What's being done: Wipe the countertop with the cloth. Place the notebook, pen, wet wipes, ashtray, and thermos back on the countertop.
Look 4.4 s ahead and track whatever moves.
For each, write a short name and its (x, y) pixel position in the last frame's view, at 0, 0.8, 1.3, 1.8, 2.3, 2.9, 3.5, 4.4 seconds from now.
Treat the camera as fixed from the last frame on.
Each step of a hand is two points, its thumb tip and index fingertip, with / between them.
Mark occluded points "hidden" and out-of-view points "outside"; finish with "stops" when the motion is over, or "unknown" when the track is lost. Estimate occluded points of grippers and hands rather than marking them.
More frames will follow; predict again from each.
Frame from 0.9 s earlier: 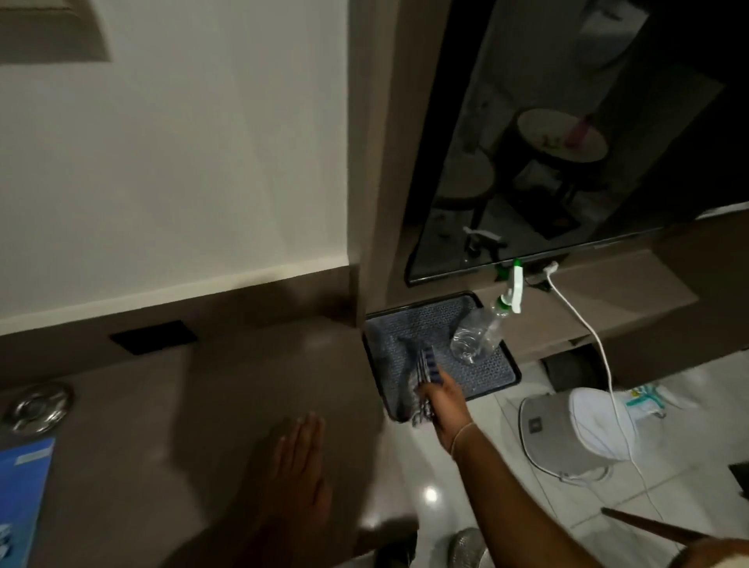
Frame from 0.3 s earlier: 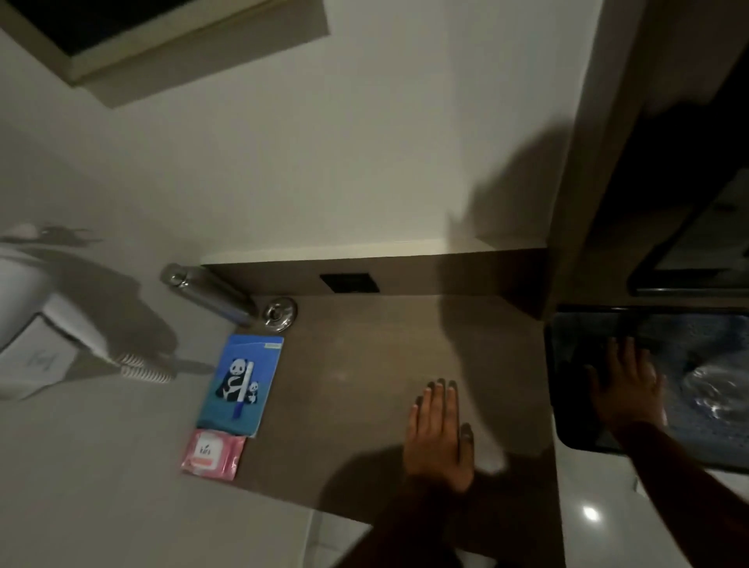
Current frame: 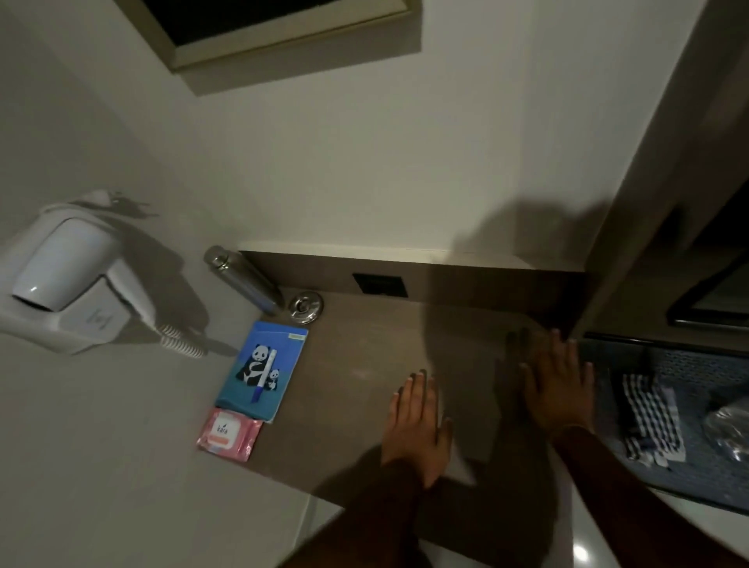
blue panda notebook: (263, 370) (263, 370) (263, 368) (266, 368) (315, 373) (374, 354) (371, 338) (372, 340)
white pen with blue cap: (264, 375) (264, 375) (256, 366) (245, 364) (290, 349) (340, 326) (372, 343) (428, 349)
pink wet wipes pack: (229, 433) (229, 433) (229, 433) (229, 433) (229, 433) (229, 433) (229, 433) (212, 425)
left hand: (449, 416)/(430, 375) (252, 379)/(235, 371) (243, 376)/(243, 379) (233, 377)/(232, 379) (282, 361)/(281, 369) (331, 342)/(342, 351) (357, 353)/(359, 353) (270, 394)/(252, 374)
right hand: (526, 367)/(540, 339) (291, 383)/(305, 372) (269, 364)/(276, 370) (271, 367)/(283, 361) (325, 371)/(328, 364) (384, 359)/(394, 346) (392, 343)/(398, 324) (415, 354)/(427, 361)

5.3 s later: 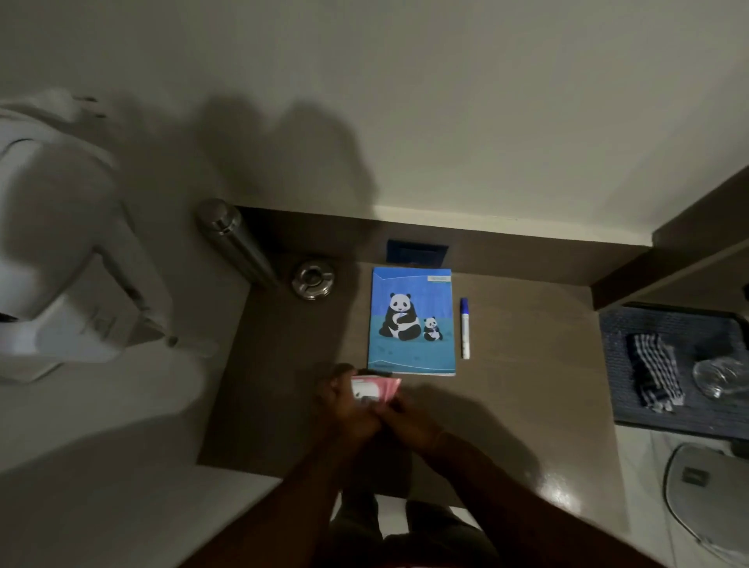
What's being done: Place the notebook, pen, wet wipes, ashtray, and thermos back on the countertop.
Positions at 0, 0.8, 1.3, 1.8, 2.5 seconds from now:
pink wet wipes pack: (374, 390) (413, 416) stops
round steel ashtray: (312, 280) (312, 280) (315, 288) (397, 346) (562, 310)
left hand: (388, 408)/(354, 366) (365, 372)/(343, 357) (333, 310)/(317, 290) (416, 374)/(398, 332) (293, 254)/(238, 261)
right hand: (378, 401)/(376, 396) (444, 381)/(459, 404) (456, 377)/(460, 393) (418, 342)/(420, 334) (573, 317)/(579, 325)

